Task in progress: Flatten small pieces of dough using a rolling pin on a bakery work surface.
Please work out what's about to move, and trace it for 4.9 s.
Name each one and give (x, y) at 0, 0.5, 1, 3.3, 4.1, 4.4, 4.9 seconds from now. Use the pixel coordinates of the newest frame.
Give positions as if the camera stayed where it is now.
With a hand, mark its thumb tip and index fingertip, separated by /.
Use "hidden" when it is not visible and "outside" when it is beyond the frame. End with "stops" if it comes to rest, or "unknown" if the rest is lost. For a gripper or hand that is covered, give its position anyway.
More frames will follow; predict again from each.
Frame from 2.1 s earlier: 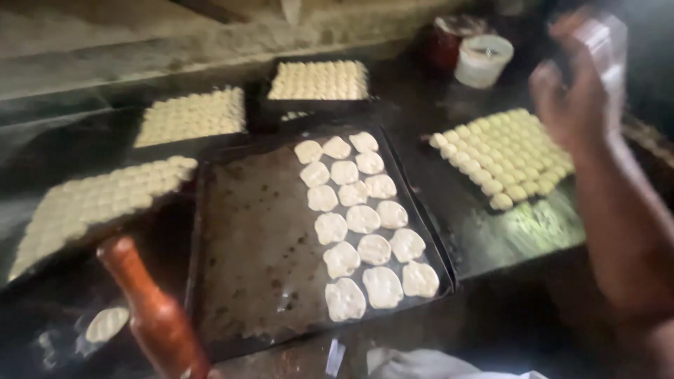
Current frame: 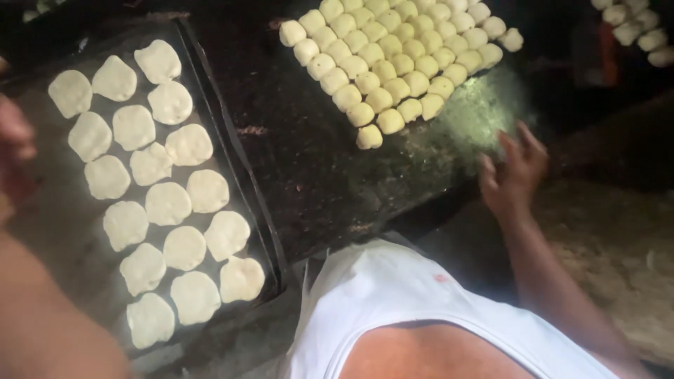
wooden rolling pin: hidden outside hidden (288, 129) (280, 132) (279, 129) (281, 122)
left hand: outside/(19, 100) outside/(29, 262) (48, 244)/(67, 241) (303, 160)/(272, 152) (299, 166)/(266, 158) (300, 164)/(268, 156) (301, 158)/(270, 149)
right hand: (485, 159)/(500, 135) (310, 199)/(297, 162) (499, 161)/(520, 145) unknown

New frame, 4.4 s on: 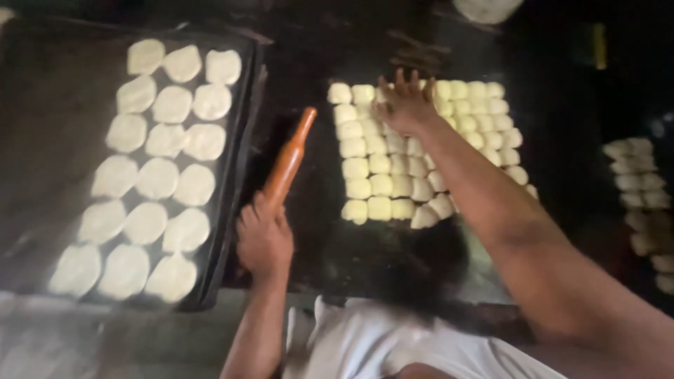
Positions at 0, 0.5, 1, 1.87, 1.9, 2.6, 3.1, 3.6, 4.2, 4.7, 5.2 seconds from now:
wooden rolling pin: (281, 177) (286, 173) (288, 179) (289, 181) (290, 181) (291, 183) (314, 203) (402, 237) (333, 298) (168, 320) (43, 378)
small dough piece: (355, 211) (355, 211) (355, 211) (355, 211) (355, 211) (392, 261) (402, 263) (406, 264) (404, 263) (349, 268) (4, 265)
left hand: (283, 214)/(258, 195) (287, 209)/(264, 190) (287, 214)/(264, 191) (287, 217)/(264, 193) (287, 217)/(264, 193) (287, 218)/(266, 193) (303, 236)/(288, 208) (375, 245)/(364, 221) (311, 313)/(324, 275) (158, 343)/(127, 306) outside
right hand: (377, 105)/(386, 74) (473, 109)/(483, 89) (499, 173)/(490, 176) (342, 233)/(351, 180) (342, 235)/(348, 186) (407, 273)/(394, 238) (408, 293)/(410, 273) (471, 222)/(471, 217) (419, 258)/(425, 254) (363, 264)/(357, 245) (47, 269)/(37, 276)

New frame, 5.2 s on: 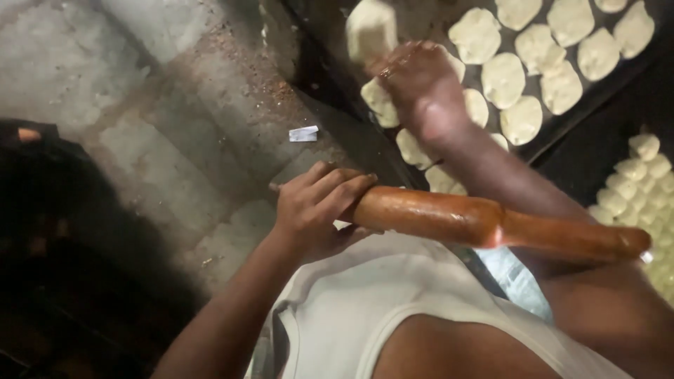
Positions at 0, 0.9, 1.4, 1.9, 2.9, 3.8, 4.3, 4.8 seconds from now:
wooden rolling pin: (421, 214) (397, 169) (543, 225) (603, 279) (549, 295) (475, 254) (345, 218) (383, 155)
small dough piece: (371, 29) (350, 44) stops
small dough piece: hidden hidden (572, 259) (574, 301) (589, 305) (528, 216) (402, 24) (395, 21)
left hand: (384, 228)/(371, 177) (371, 189)/(359, 158) (515, 244)/(515, 212) (563, 291)/(570, 252) (548, 297)/(569, 270) (428, 258)/(444, 226) (327, 235)/(309, 200) (352, 184)/(334, 153)
right hand: (401, 76)/(389, 73) (530, 82)/(520, 57) (555, 274)/(561, 253) (556, 315)/(578, 290) (605, 335)/(600, 333) (559, 226)/(562, 212) (423, 35)/(413, 24) (564, 76)/(535, 74)

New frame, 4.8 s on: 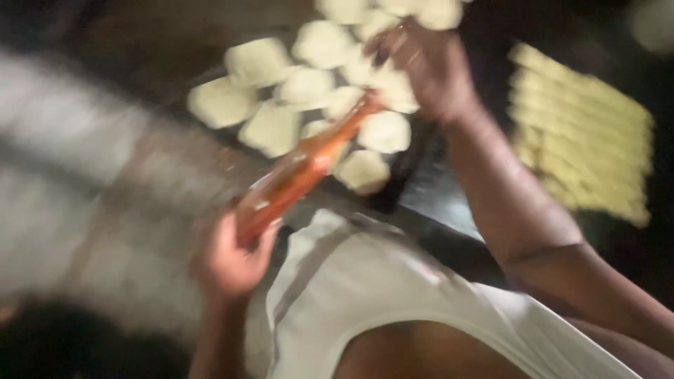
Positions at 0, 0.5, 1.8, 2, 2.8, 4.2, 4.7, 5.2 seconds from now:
wooden rolling pin: (286, 184) (428, 156) (528, 230) (531, 238) (332, 216) (529, 180) (528, 226) (510, 225)
small dough piece: hidden (548, 176) (563, 221) (552, 225) (299, 44) (288, 26) stops
small dough piece: (563, 198) (563, 198) (563, 198) (563, 198) hidden (545, 224) (552, 220) (552, 220)
left hand: (274, 221)/(240, 205) (408, 182)/(399, 152) (513, 236)/(528, 206) (502, 240)/(530, 215) (302, 244)/(283, 211) (497, 200)/(507, 164) (509, 225)/(518, 196) (494, 235)/(516, 208)
right hand: (385, 51)/(369, 59) (551, 192)/(548, 177) (584, 247)/(581, 244) (566, 230)/(567, 224) (326, 50)/(321, 41) (545, 240)/(565, 209) (593, 240)/(594, 239) (568, 250)/(564, 246)

